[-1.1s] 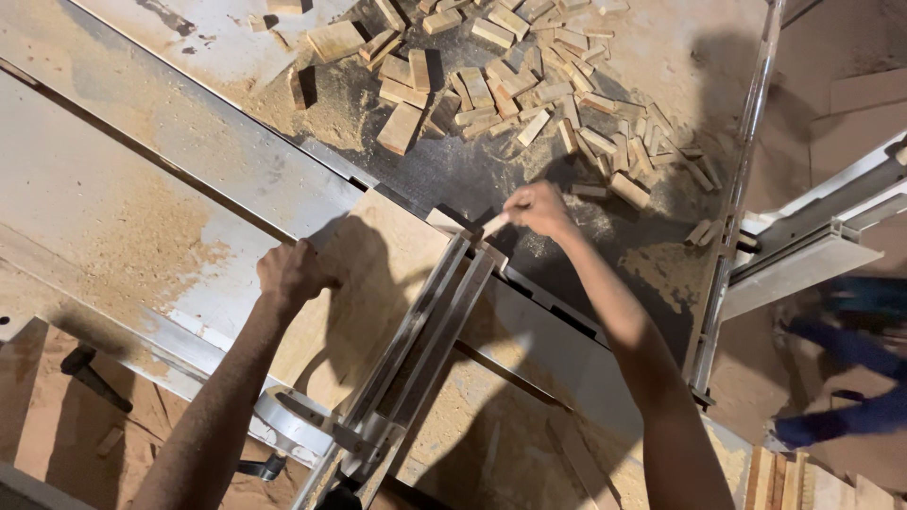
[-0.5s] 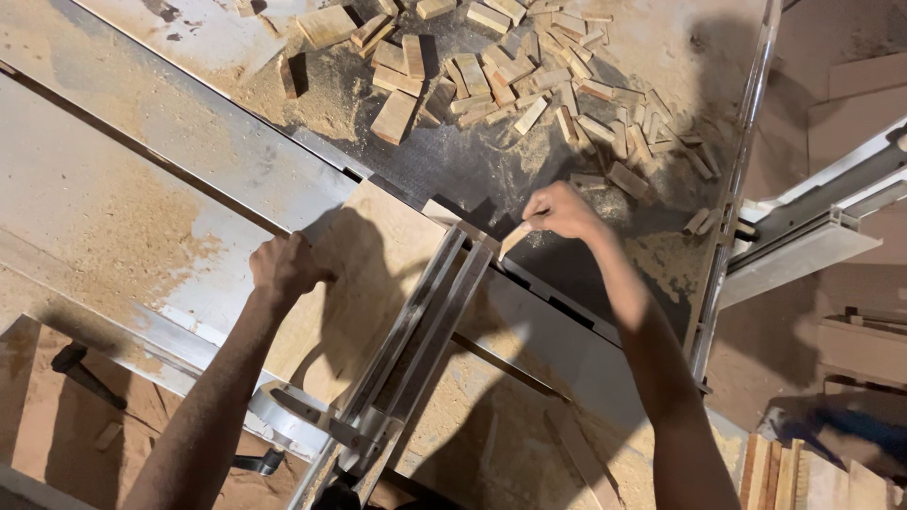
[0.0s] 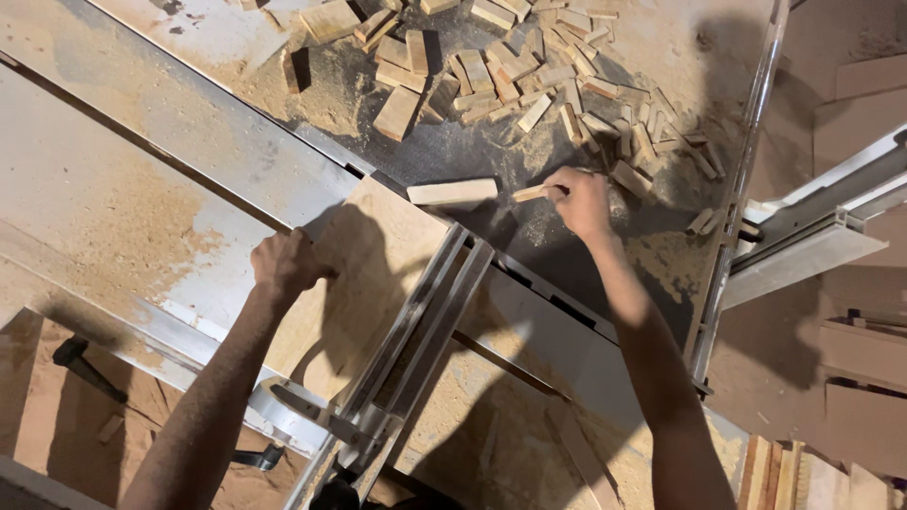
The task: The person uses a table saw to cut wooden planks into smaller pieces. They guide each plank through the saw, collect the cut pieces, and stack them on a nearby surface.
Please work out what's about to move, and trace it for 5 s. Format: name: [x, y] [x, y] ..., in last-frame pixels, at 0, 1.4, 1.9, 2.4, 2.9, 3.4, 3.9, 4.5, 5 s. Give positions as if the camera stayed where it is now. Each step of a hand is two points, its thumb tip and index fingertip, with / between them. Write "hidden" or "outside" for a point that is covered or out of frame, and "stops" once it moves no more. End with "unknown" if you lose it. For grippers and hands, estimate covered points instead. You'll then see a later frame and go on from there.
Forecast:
wide wooden board: [360, 286] [359, 284] [348, 297] [371, 270] [380, 274] [387, 286] [222, 387] outside outside
thin wooden stick: [534, 193] [549, 172] [643, 182] [643, 182] [643, 182] [643, 182] hidden hidden hidden
long pale wood offcut: [452, 191] [586, 134] stops
sliding saw table with metal fence: [262, 220] [262, 220] [262, 220] [262, 220] [276, 220] [273, 212] [153, 235] stops
left hand: [338, 276]/[305, 263] [337, 277]/[307, 249] [335, 287]/[310, 244] [351, 271]/[319, 238] [354, 269]/[328, 236] [383, 262]/[348, 251] [119, 481]/[112, 488] outside outside
right hand: [543, 187]/[546, 183] [568, 169]/[565, 167] [589, 238]/[586, 255] [340, 443]/[344, 397] [465, 498]/[477, 470] [456, 472]/[461, 449] [468, 477]/[473, 417] outside outside

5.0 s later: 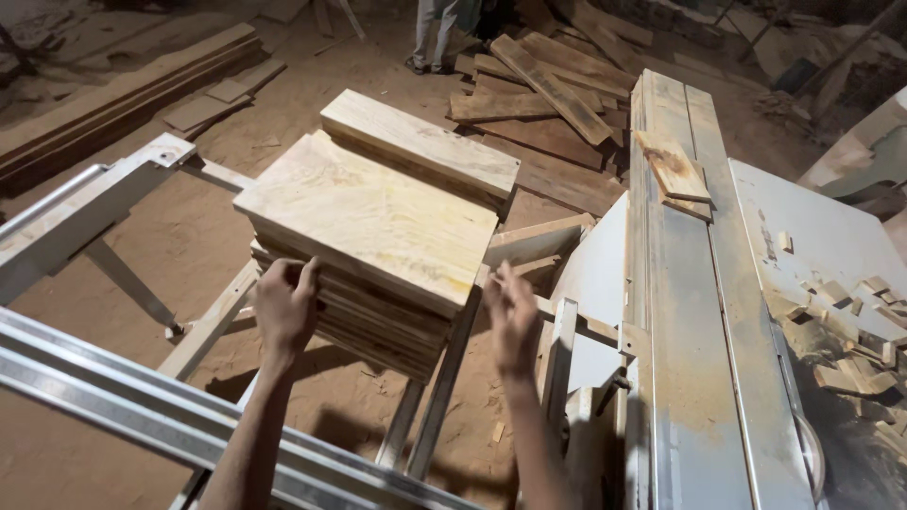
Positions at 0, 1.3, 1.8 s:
wide wooden board: [368, 220] [365, 198] hidden
left hand: [316, 261]/[312, 270] [269, 207]/[249, 185] outside
right hand: [490, 273]/[500, 256] [455, 302]/[473, 275] outside

